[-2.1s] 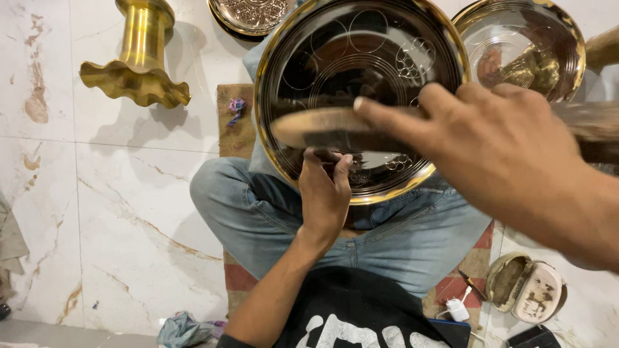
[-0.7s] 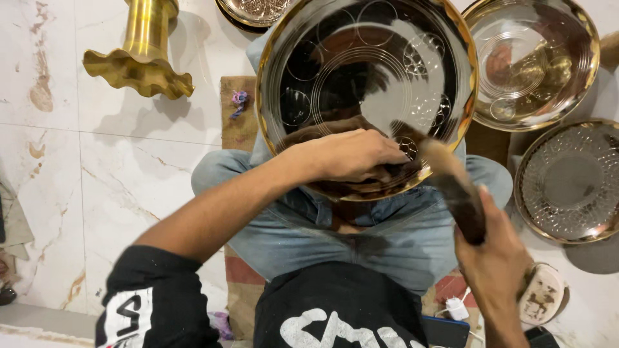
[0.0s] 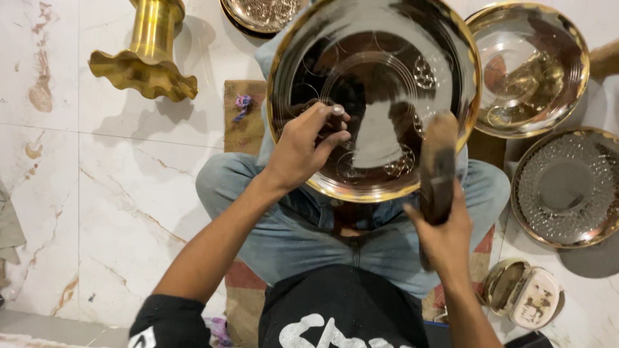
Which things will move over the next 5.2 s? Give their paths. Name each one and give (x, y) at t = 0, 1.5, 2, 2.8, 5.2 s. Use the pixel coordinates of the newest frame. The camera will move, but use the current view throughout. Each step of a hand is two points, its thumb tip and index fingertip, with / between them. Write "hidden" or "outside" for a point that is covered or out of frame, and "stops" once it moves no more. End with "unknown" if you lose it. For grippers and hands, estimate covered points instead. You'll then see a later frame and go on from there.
long wooden mallet stick: (436, 189) (444, 122) (400, 143) (426, 123) hidden
small metal chisel: (334, 119) (335, 145) (319, 167) (328, 155) hidden
left hand: (348, 135)/(343, 115) (349, 148)/(338, 137) (337, 162)/(324, 163) (349, 152)/(334, 152) outside
right hand: (408, 208)/(446, 175) (483, 142)/(430, 108) (431, 142)/(357, 103) (439, 131)/(373, 72) (407, 183)/(407, 181)

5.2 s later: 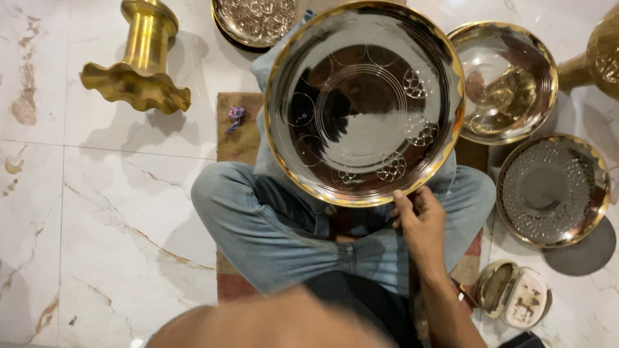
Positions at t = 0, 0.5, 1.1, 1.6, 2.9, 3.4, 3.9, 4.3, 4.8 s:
long wooden mallet stick: hidden (415, 253) (529, 171) (469, 147) (512, 203) (459, 139) (410, 103) (465, 148) (443, 214)
small metal chisel: hidden (364, 126) (383, 136) (358, 130) (388, 145) (355, 131) (325, 135) (362, 136) (385, 159)
left hand: outside (371, 146)/(374, 112) (377, 154)/(397, 123) (364, 145)/(367, 116) (371, 158)/(405, 137) (358, 143)/(363, 114) (341, 144)/(328, 128) (354, 152)/(367, 126) (364, 170)/(395, 157)
right hand: (396, 192)/(395, 190) (400, 262)/(434, 229) (464, 188)/(512, 165) (486, 165)/(449, 116) (460, 201)/(510, 188) (489, 168)/(458, 117) (426, 129)/(394, 48) (475, 179)/(465, 124) (439, 231)/(457, 192)

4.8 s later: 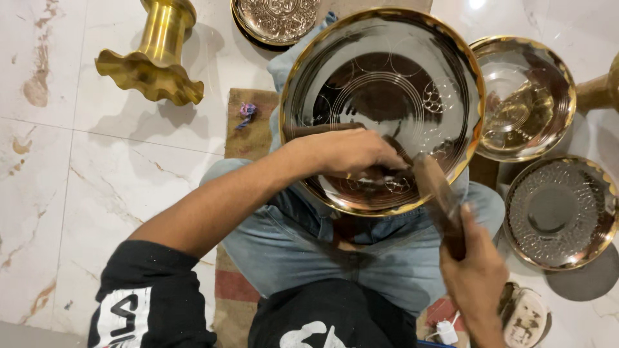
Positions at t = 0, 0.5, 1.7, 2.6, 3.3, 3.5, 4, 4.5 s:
long wooden mallet stick: (451, 227) (474, 224) (439, 132) (470, 198) (509, 202) (473, 186) (451, 155) (377, 131)
small metal chisel: (397, 167) (397, 155) (326, 156) (383, 163) (386, 150) (381, 150) (344, 144) (308, 160)
left hand: (374, 176)/(408, 166) (382, 169)/(417, 148) (342, 155)/(328, 149) (360, 169)/(388, 154) (377, 168)/(397, 143) (373, 166)/(394, 142) (347, 156)/(349, 128) (326, 158)/(311, 156)
right hand: (445, 243)/(467, 206) (452, 241)/(488, 198) (452, 146)/(375, 102) (453, 217)/(483, 175) (466, 206)/(512, 185) (451, 204)/(502, 157) (472, 185)/(436, 133) (388, 138)/(336, 104)

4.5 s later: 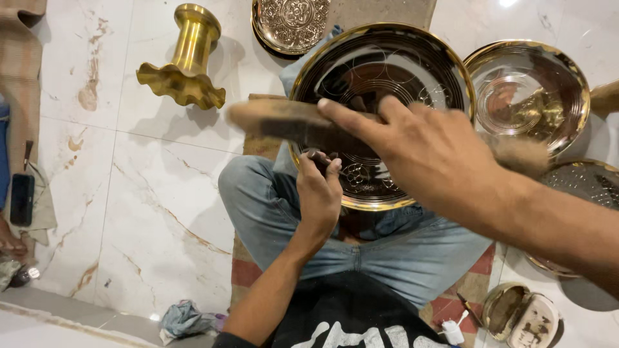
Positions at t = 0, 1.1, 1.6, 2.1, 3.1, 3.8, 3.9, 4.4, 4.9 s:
long wooden mallet stick: (382, 133) (487, 206) (482, 226) (464, 169) (452, 160) (445, 250) (463, 248) (476, 283) (484, 272)
small metal chisel: (320, 160) (386, 168) (367, 145) (366, 149) (328, 165) (335, 158) (336, 155) (419, 197) (417, 202)
left hand: (337, 159)/(323, 157) (376, 183)/(395, 164) (372, 167)/(376, 137) (363, 162)/(376, 137) (341, 160)/(329, 155) (355, 156)/(343, 147) (359, 157)/(346, 144) (397, 208)/(432, 200) (396, 210)/(431, 204)
right hand: (392, 141)/(343, 109) (454, 221)/(505, 182) (445, 246)/(497, 214) (461, 197)/(463, 141) (437, 167)/(376, 127) (417, 264)/(441, 244) (429, 260)/(458, 245) (440, 285)/(496, 267) (449, 268)/(486, 261)

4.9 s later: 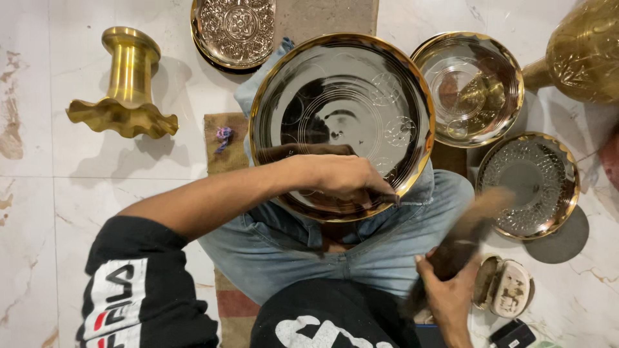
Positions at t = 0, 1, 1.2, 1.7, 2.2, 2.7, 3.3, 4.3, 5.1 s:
long wooden mallet stick: (455, 251) (385, 103) (381, 129) (439, 183) (418, 251) (435, 261) (451, 249) (391, 95) (439, 181)
small metal chisel: (384, 197) (311, 172) (314, 170) (359, 172) (379, 205) (385, 180) (384, 197) (310, 175) (357, 173)
left hand: (366, 208)/(397, 197) (328, 174)/(310, 162) (330, 176)/(315, 158) (355, 188)/(367, 167) (360, 212)/(385, 203) (372, 201)/(393, 187) (372, 211)/(398, 193) (326, 179)/(308, 164) (355, 189)/(364, 164)
right hand: (423, 254)/(454, 241) (377, 142)/(378, 58) (406, 151)/(350, 99) (440, 201)/(432, 153) (407, 260)/(434, 234) (408, 264)/(454, 246) (425, 250)/(453, 233) (380, 132)/(392, 46) (434, 207)/(438, 153)

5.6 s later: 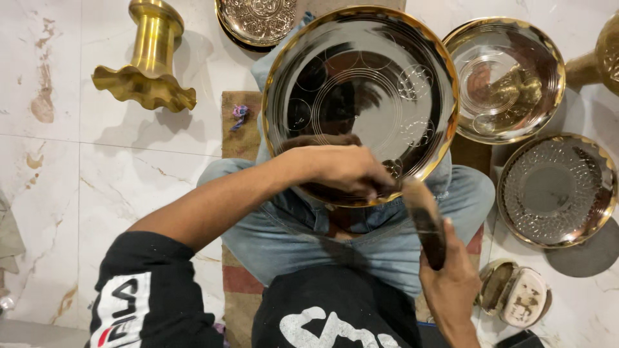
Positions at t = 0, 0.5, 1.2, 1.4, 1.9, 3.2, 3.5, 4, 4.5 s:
long wooden mallet stick: (431, 240) (483, 229) (478, 139) (449, 141) (388, 97) (477, 229) (486, 241) (505, 231) (464, 147)
small metal chisel: (389, 187) (393, 176) (360, 155) (327, 160) (322, 160) (389, 183) (390, 145) (396, 174) (362, 148)
left hand: (377, 196)/(401, 181) (383, 188)/(409, 170) (364, 168)/(369, 141) (346, 163)/(332, 147) (341, 162)/(326, 153) (377, 197)/(399, 182) (386, 167)/(407, 133) (374, 182)/(408, 170) (367, 160)/(372, 132)
right hand: (423, 252)/(451, 221) (449, 241)/(498, 217) (456, 161)/(487, 90) (463, 164)/(434, 110) (408, 128)/(368, 48) (438, 234)/(488, 215) (447, 237)/(490, 228) (458, 221)/(493, 220) (468, 166)/(463, 118)

